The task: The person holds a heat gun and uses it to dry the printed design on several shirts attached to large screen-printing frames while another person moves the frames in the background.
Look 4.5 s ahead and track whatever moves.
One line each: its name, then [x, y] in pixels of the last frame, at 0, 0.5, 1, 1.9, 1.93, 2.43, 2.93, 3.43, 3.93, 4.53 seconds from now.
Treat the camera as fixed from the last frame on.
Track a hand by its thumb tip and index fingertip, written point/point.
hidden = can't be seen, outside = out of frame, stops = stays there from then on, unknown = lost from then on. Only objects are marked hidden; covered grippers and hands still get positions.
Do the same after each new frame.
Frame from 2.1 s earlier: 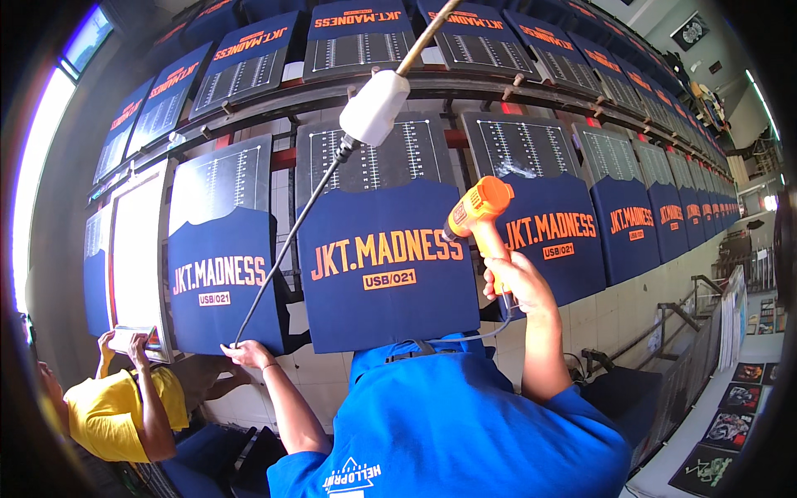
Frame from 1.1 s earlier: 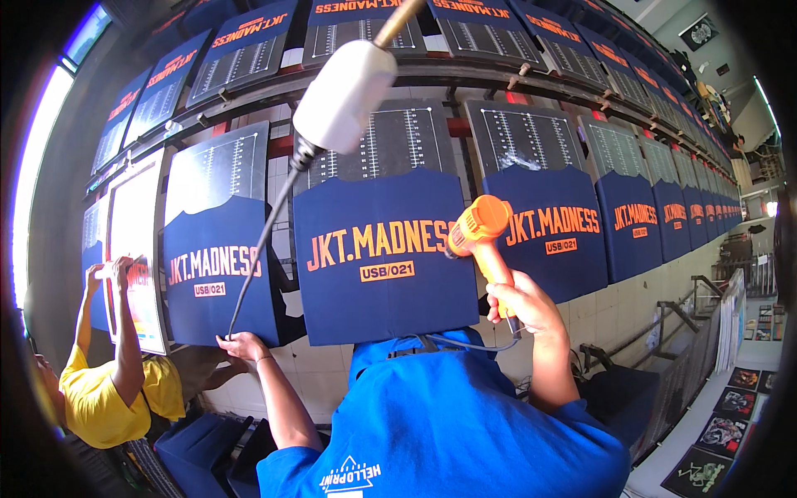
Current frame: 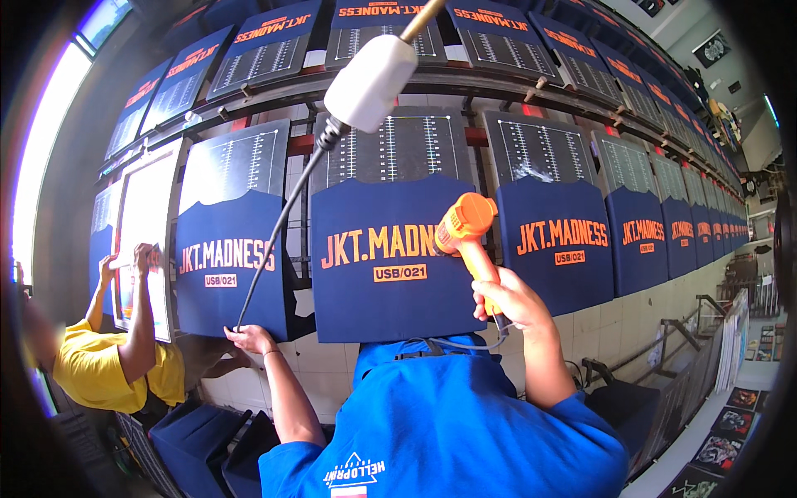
orange heat gun: [471, 237] [454, 239] [441, 210] [431, 242] [431, 241] [412, 215] [408, 245] [392, 234] [376, 223] [367, 248]
black power cord with white socket: [275, 232] [315, 252] [283, 223] [310, 235] [310, 235] [312, 232] [311, 226] [310, 226] [315, 229] [301, 235]
left hand: [235, 329]/[224, 328] [235, 331]/[224, 330] [213, 327]/[207, 327] stops
right hand: [477, 284]/[477, 288] [461, 285]/[461, 290] [442, 252]/[443, 259] [433, 291]/[436, 296] [432, 290]/[435, 295] [417, 259]/[419, 263] [418, 293]/[421, 296] [399, 281]/[404, 286] [384, 268]/[387, 274] [376, 300]/[380, 302]

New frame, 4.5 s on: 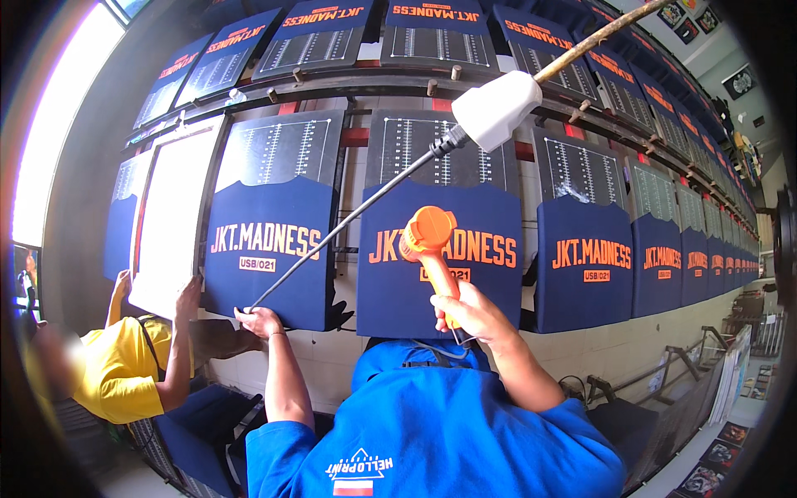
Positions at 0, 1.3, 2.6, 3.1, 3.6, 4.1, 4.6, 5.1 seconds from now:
orange heat gun: [431, 248] [397, 221] [390, 219] [427, 258] [443, 268] [457, 267] [477, 268] [493, 274]
black power cord with white socket: [342, 225] [355, 203] [359, 202] [349, 188] [336, 181] [339, 186] [338, 188] [327, 184]
left hand: [244, 308]/[235, 308] [226, 294]/[218, 299] stops
right hand: [436, 298]/[436, 300] [397, 265]/[402, 270] [393, 266]/[398, 268] [425, 309]/[430, 311] [443, 318]/[447, 319] [456, 318]/[458, 319] [474, 316]/[476, 316] [488, 319]/[488, 319]

